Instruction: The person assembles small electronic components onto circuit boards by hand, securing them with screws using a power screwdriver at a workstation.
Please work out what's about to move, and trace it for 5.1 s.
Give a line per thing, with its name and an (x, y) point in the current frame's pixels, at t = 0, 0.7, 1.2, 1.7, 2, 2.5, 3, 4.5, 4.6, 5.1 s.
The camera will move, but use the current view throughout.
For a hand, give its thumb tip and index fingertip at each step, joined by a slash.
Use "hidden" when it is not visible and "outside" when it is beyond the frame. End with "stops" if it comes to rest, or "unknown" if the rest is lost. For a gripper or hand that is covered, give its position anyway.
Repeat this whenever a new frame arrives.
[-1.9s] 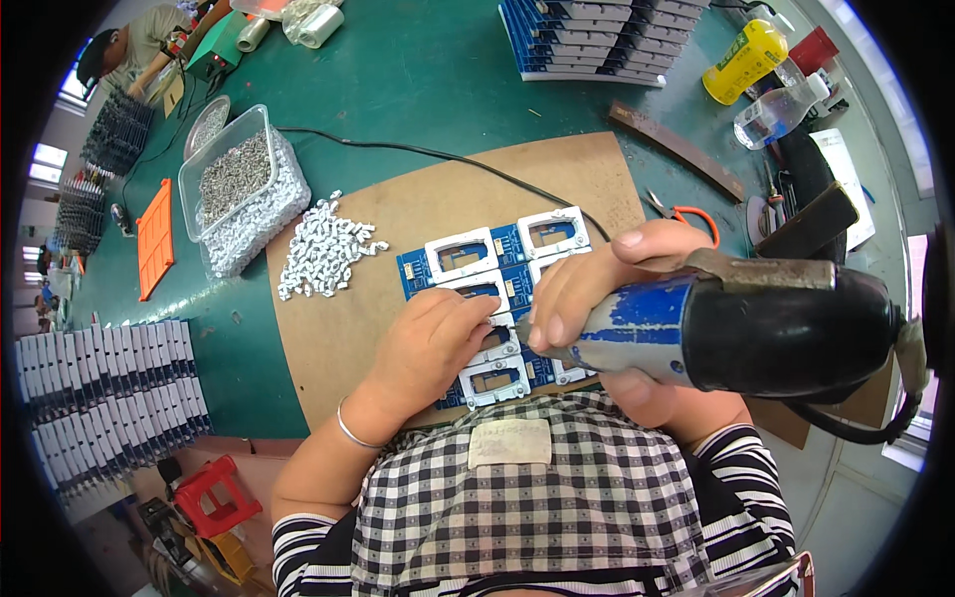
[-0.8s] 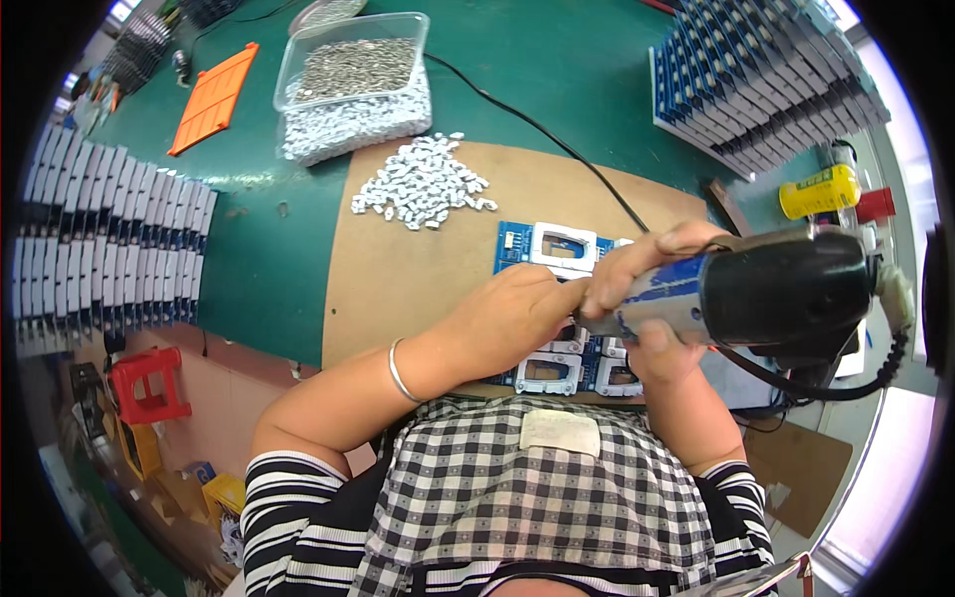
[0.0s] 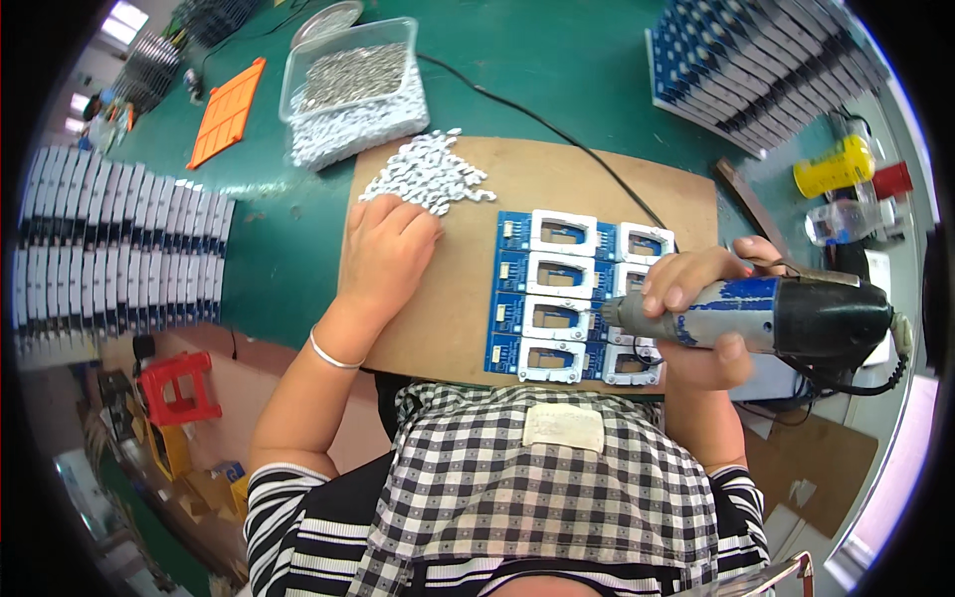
blue, grey and black power screwdriver: (754, 315) (796, 330) (787, 334) (765, 314) (763, 306) (749, 308) (733, 299) (775, 269) (776, 274) (790, 284)
left hand: (431, 234)/(432, 231) (552, 292)/(560, 290) (563, 299)/(564, 291) (564, 299)/(568, 287) (565, 300)/(569, 288) (562, 301)/(569, 288) (569, 299)/(583, 282) (512, 228)/(526, 210) (472, 199)/(479, 185) (471, 213)/(474, 203)
right hand: (731, 351)/(744, 225) (752, 356)/(779, 248) (705, 370)/(747, 243) (671, 336)/(720, 220) (663, 322)/(715, 210) (641, 328)/(695, 209) (624, 324)/(672, 224) (782, 293)/(765, 190) (784, 296)/(771, 193) (792, 311)/(777, 205)

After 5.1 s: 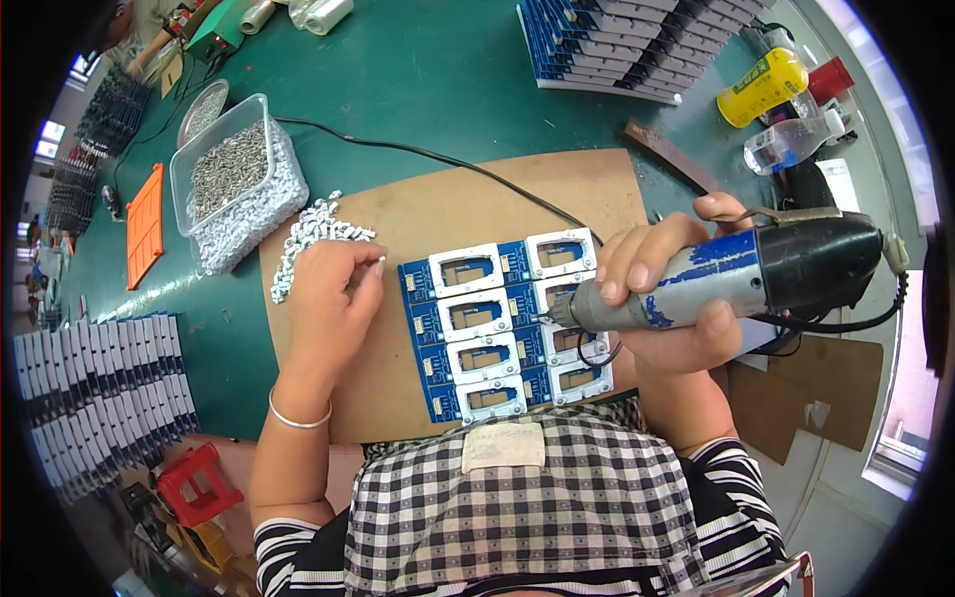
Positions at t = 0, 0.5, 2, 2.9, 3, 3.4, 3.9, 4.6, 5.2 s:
blue, grey and black power screwdriver: (731, 275) (718, 246) (682, 268) (560, 206) (559, 185) (606, 207) (707, 251) (722, 244) (667, 231)
small white plastic clip: (380, 260) (491, 282) (487, 291) hidden hidden hidden hidden hidden hidden
left hand: (376, 270)/(376, 260) (473, 300)/(483, 285) (472, 301)/(474, 285) (474, 303)/(464, 286) (477, 305)/(468, 285) (482, 306)/(479, 277) (371, 254)/(366, 244) (474, 288)/(470, 281) (479, 289)/(473, 284)
right hand: (738, 310)/(699, 177) (714, 283)/(684, 174) (557, 331)/(568, 156) (437, 289)/(431, 188) (433, 300)/(428, 194) (529, 277)/(529, 131) (668, 298)/(653, 139) (655, 282)/(661, 167) (525, 293)/(562, 150)

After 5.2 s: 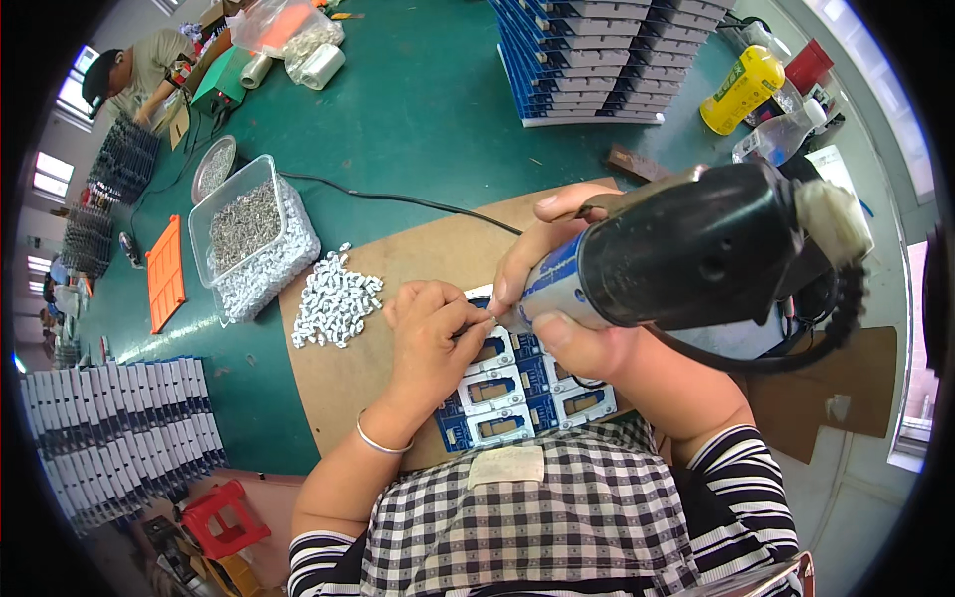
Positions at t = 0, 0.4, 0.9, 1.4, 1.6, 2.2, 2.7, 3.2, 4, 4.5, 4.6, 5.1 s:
blue, grey and black power screwdriver: (634, 264) (614, 267) (619, 254) (572, 245) (555, 206) (709, 246) (761, 254) (784, 189) (690, 207) (628, 210) (610, 221) (575, 203)
small white plastic clip: hidden hidden hidden hidden hidden hidden hidden (443, 302) (483, 297) (487, 292) (486, 291) hidden
left hand: (485, 326)/(478, 321) (487, 327)/(478, 320) (485, 328)/(479, 319) (484, 328)/(478, 315) (487, 328)/(482, 315) (449, 313)/(452, 300) (380, 277)/(376, 275) (427, 306)/(435, 290) (468, 304)/(467, 297) (471, 303)/(471, 296) (469, 306)/(469, 290) (471, 302)/(470, 271)
right hand: (510, 332)/(531, 202) (495, 340)/(506, 205) (486, 327)/(495, 191) (452, 333)/(447, 216) (450, 313)/(450, 225) (718, 269)/(665, 152) (791, 270)/(741, 158) (815, 188)/(778, 105) (667, 234)/(644, 156) (528, 273)/(543, 137) (493, 282)/(513, 145) (468, 284)/(483, 152)

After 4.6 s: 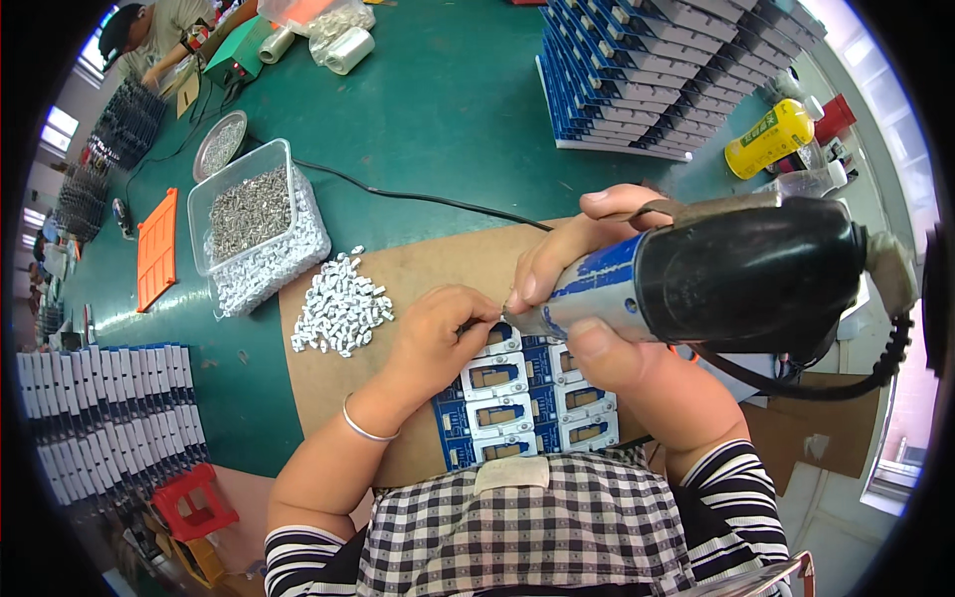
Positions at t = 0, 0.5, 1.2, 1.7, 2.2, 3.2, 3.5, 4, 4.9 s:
blue, grey and black power screwdriver: (671, 284) (642, 260) (629, 251) (579, 197) (691, 279) (677, 310) (671, 310) (628, 313) (539, 254)
small white plastic clip: hidden hidden hidden hidden (393, 310) (471, 346) (471, 351) (467, 345) hidden
left hand: (483, 326)/(486, 311) (485, 322)/(489, 291) (488, 327)/(486, 299) (458, 328)/(477, 278) (384, 315)/(388, 308) (450, 357)/(460, 349) (450, 359)/(462, 352) (454, 354)/(457, 326) (457, 354)/(449, 336)
right hand: (548, 328)/(581, 184) (518, 325)/(550, 186) (490, 288)/(524, 196) (480, 283)/(495, 202) (685, 296)/(648, 171) (610, 346)/(628, 232) (605, 345)/(623, 232) (498, 378)/(530, 235) (418, 365)/(424, 259)

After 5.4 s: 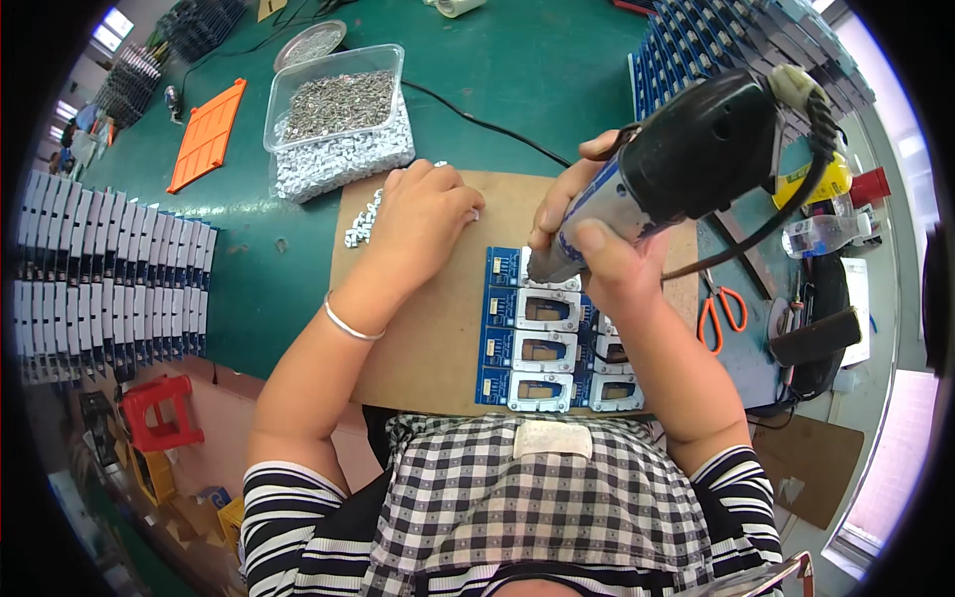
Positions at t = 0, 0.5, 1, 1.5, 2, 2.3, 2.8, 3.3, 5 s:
blue, grey and black power screwdriver: (657, 176) (716, 242) (742, 295) (737, 299) (724, 328) (700, 316) (664, 298) (642, 334) (727, 371)
small white plastic clip: (476, 215) (466, 286) (514, 323) (517, 322) (526, 323) (525, 321) hidden hidden hidden
left hand: (465, 210)/(470, 202) (461, 287)/(462, 290) (494, 330)/(504, 320) (499, 327)/(508, 319) (503, 328)/(516, 319) (507, 331)/(524, 308) (507, 326)/(522, 304) (522, 328)/(528, 310) (488, 366)/(494, 364)
right hand: (570, 228)/(585, 142) (708, 256)/(690, 180) (731, 320)/(713, 227) (699, 325)/(699, 231) (630, 362)/(674, 231) (621, 367)/(646, 224) (544, 351)/(589, 209) (578, 378)/(610, 247) (661, 404)/(697, 293)

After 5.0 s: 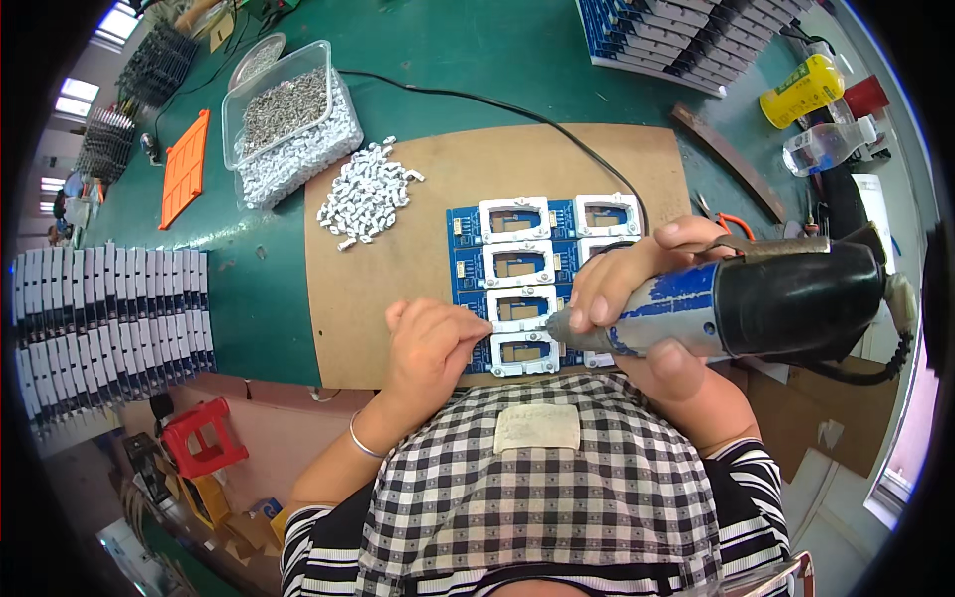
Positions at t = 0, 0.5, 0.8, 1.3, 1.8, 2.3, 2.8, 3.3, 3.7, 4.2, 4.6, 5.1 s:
blue, grey and black power screwdriver: (716, 307) (711, 334) (671, 372) (616, 381) (594, 365) (683, 311) (690, 335) (734, 359) (793, 251) (798, 273) (799, 292) (797, 277)
blue circuit board panel with white frames: (546, 284) (546, 284) (546, 284) (546, 284) (546, 284) (546, 284) (546, 284) (546, 284) (546, 284) (555, 277) (557, 275) (441, 273)
small white plastic clip: (346, 243) (346, 243) (346, 243) (346, 243) (346, 243) (348, 248) (348, 238) (440, 326) (405, 292) (404, 291) hidden hidden
left hand: (474, 333)/(478, 330) (480, 339)/(496, 333) (485, 330)/(489, 323) (492, 336)/(493, 322) (502, 334)/(498, 323) (342, 259)/(338, 251) (340, 242)/(335, 235) (432, 326)/(429, 322) (403, 310)/(391, 292) (517, 361)/(509, 303) (502, 402)/(480, 315) (343, 351)/(429, 282)
right hand: (636, 357)/(661, 213) (610, 380)/(649, 228) (590, 457)/(614, 246) (510, 410)/(539, 274) (506, 401)/(505, 285) (666, 345)/(670, 201) (643, 381)/(661, 221) (666, 390)/(693, 246) (806, 232)/(781, 200) (785, 269)/(790, 223) (773, 286)/(792, 240) (764, 279)/(780, 225)

